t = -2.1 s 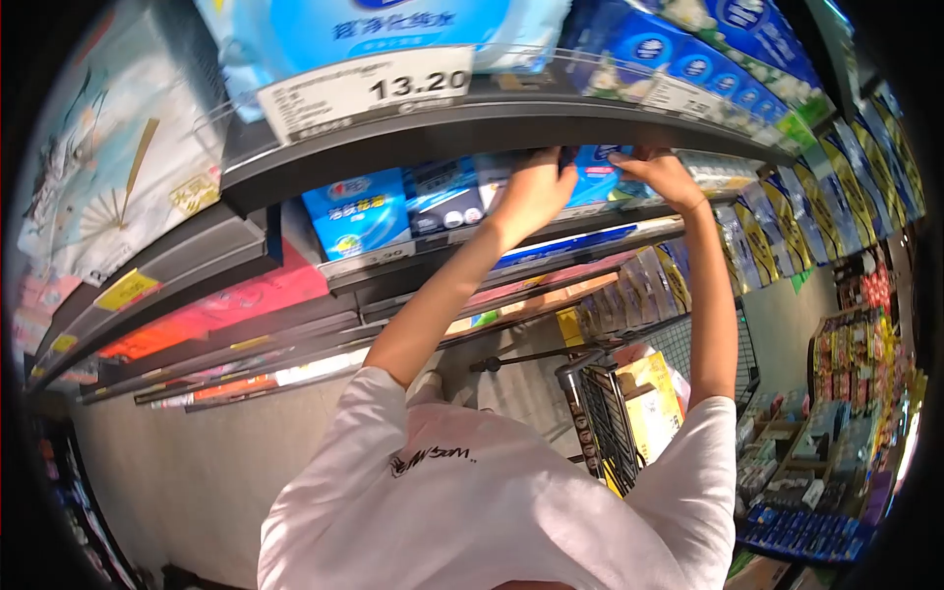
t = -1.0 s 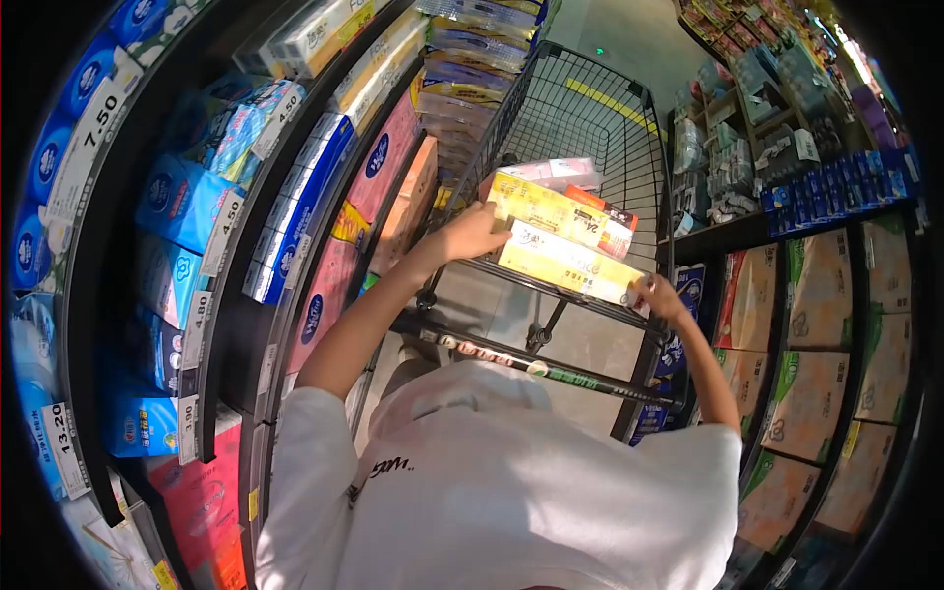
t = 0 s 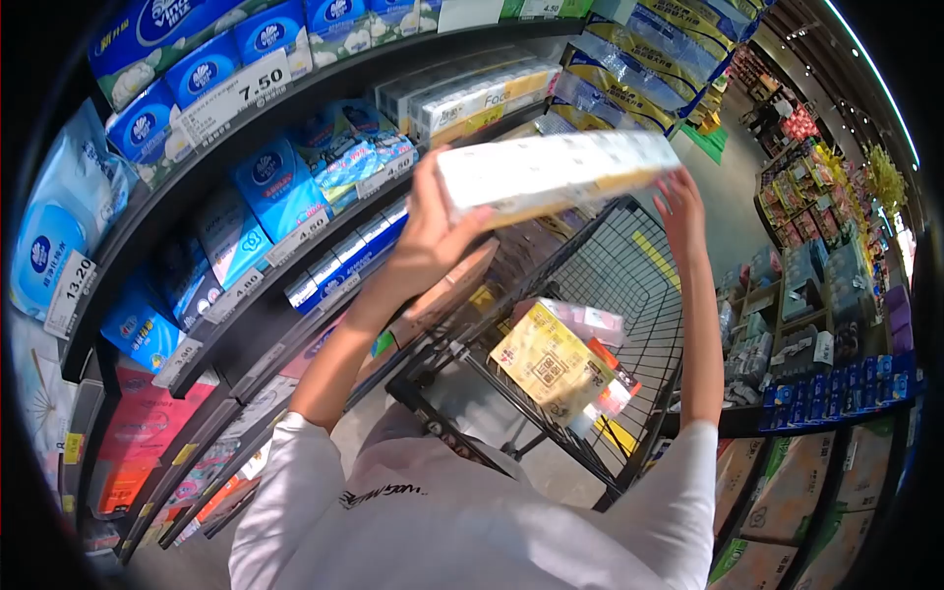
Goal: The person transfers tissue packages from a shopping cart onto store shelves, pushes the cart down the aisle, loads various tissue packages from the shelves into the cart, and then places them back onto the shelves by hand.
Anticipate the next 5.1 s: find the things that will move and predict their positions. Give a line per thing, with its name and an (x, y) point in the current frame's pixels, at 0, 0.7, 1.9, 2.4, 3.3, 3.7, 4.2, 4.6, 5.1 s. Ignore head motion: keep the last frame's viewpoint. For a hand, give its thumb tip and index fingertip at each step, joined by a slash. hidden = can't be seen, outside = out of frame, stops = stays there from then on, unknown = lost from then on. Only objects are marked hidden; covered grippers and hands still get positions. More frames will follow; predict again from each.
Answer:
long white and yellow tissue pack: (558, 176) (482, 77) (477, 77) (481, 109) hidden hidden hidden hidden hidden
yellow patterned tissue multipack: (550, 363) (550, 363) (550, 363) (550, 363) (550, 363) (550, 363) (550, 363) (409, 534) (404, 537)
black wire shopping cart: (583, 347) (583, 347) (583, 347) (585, 344) (490, 466) (443, 512) (425, 527) (473, 454) (473, 454)
left hand: (483, 212)/(442, 154) (435, 84)/(413, 89) (433, 89)/(406, 89) (498, 451)/(482, 451) outside outside outside outside (346, 552)/(333, 522)
right hand: (675, 183)/(675, 167) (550, 44)/(558, 49) (568, 468)/(561, 459) (550, 489)/(545, 501) outside outside (348, 572)/(359, 564) (361, 580)/(374, 568) (342, 572)/(381, 559)

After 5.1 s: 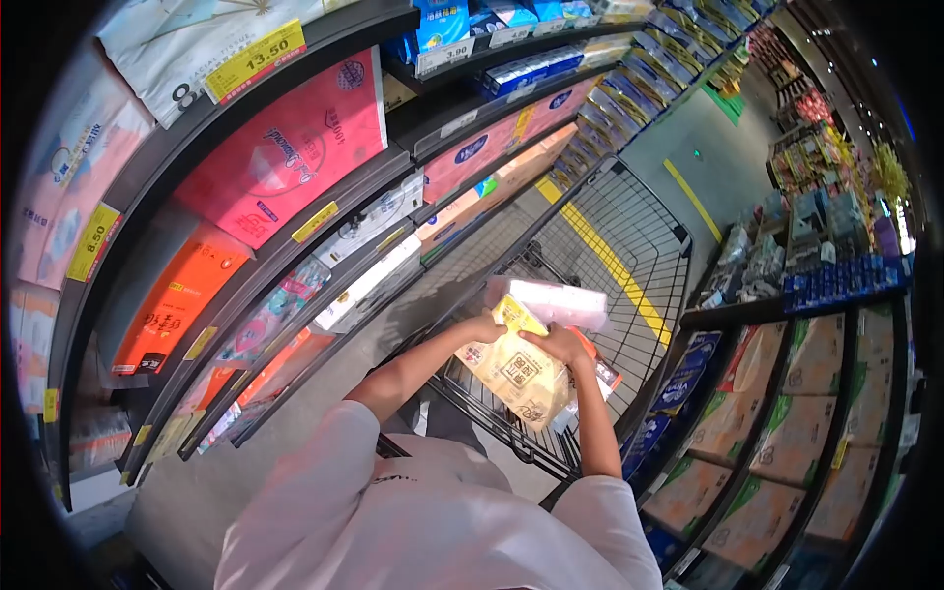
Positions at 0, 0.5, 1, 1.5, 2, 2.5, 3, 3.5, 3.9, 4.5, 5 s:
yellow patterned tissue multipack: (516, 366) (566, 346) (624, 274) (477, 166) (455, 134) (444, 120) (448, 115) (442, 109) stops
black wire shopping cart: (568, 317) (568, 317) (568, 317) (568, 317) (568, 317) (568, 317) (568, 317) (568, 317) (568, 317) (563, 310) (502, 369)
left hand: (509, 331)/(481, 310) (563, 324)/(552, 291) (609, 292)/(590, 226) (445, 176)/(470, 124) (440, 144)/(424, 92) (426, 118)/(405, 93) (414, 102)/(391, 84) (427, 119)/(425, 107) (332, 152)/(332, 140) (410, 436)/(405, 412) (340, 492)/(330, 478)
right hand: (520, 341)/(544, 337) (589, 330)/(608, 319) (679, 301)/(661, 283) (520, 156)/(506, 150) (482, 98)/(476, 98) (489, 74)/(506, 69) (457, 112)/(478, 92) (522, 259)/(515, 254) (523, 348)/(517, 344) (466, 419)/(454, 419) (400, 489)/(391, 477)

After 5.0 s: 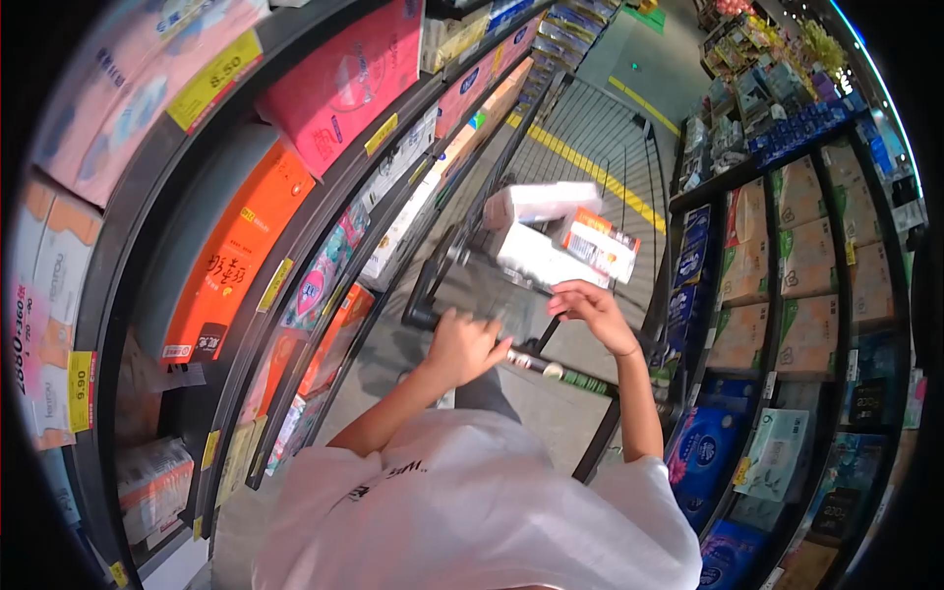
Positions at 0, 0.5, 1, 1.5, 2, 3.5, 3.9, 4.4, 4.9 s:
pink and white Wider tissue pack: (546, 202) (546, 202) (505, 268) (524, 271) (612, 234) hidden (116, 38) (142, 76) (114, 85)
orange tissue pack: (599, 245) (599, 245) (599, 245) (599, 245) (599, 245) (599, 245) (599, 245) (599, 245) (586, 313)
black wire shopping cart: (568, 229) (530, 283) (531, 269) stops
left hand: (504, 342)/(488, 335) (431, 442)/(418, 439) (494, 289)/(478, 275) (485, 287)/(459, 270) (536, 235)/(531, 211) unknown
right hand: (568, 295)/(553, 291) (581, 233)/(592, 227) (553, 248)/(571, 253) (555, 255)/(563, 260) (672, 169)/(672, 185) unknown

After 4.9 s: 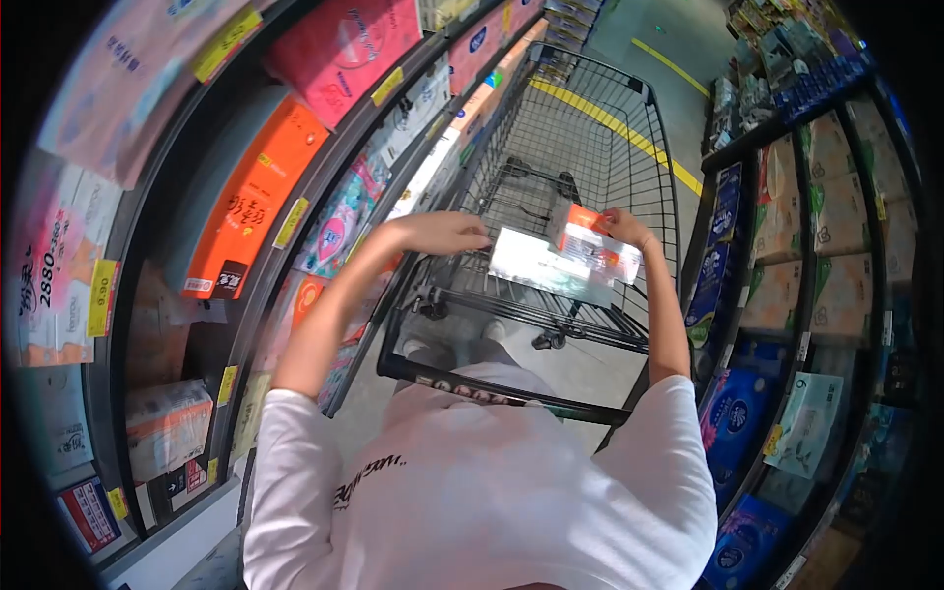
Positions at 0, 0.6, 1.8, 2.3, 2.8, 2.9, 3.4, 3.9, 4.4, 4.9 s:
orange tissue pack: (597, 243) (572, 238) (574, 232) (518, 97) (307, 248) (288, 266) (201, 288) (232, 244) (245, 195) (245, 195)
left hand: (483, 246)/(481, 239) (552, 234)/(536, 223) (563, 204)/(556, 200) (378, 278)/(343, 151) (239, 411)/(200, 356) (233, 420)/(196, 369) (168, 392)/(138, 392) (180, 282)/(185, 285) (311, 241)/(308, 211) (500, 222)/(474, 225)
right hand: (597, 225)/(599, 219) (603, 227)/(602, 230) (604, 220)/(585, 222) (682, 204)/(642, 130) (346, 251)/(324, 242) (320, 269)/(301, 262) (180, 253)/(180, 247) (228, 252)/(230, 255) (590, 244)/(592, 249) (582, 249)/(570, 256)

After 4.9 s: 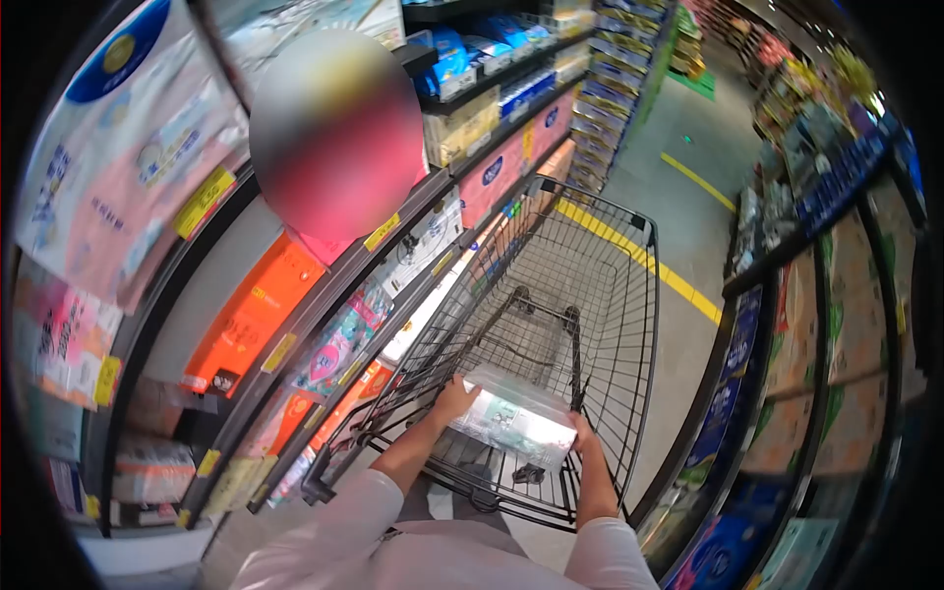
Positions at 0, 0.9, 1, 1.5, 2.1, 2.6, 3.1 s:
green and white Fenrou tissue pack: (513, 420) outside outside outside (205, 579) (194, 557) (199, 553)
left hand: (477, 384)/(455, 381) (249, 529)/(255, 467) unknown
right hand: (564, 411)/(554, 416) (733, 574)/(696, 534) outside unknown

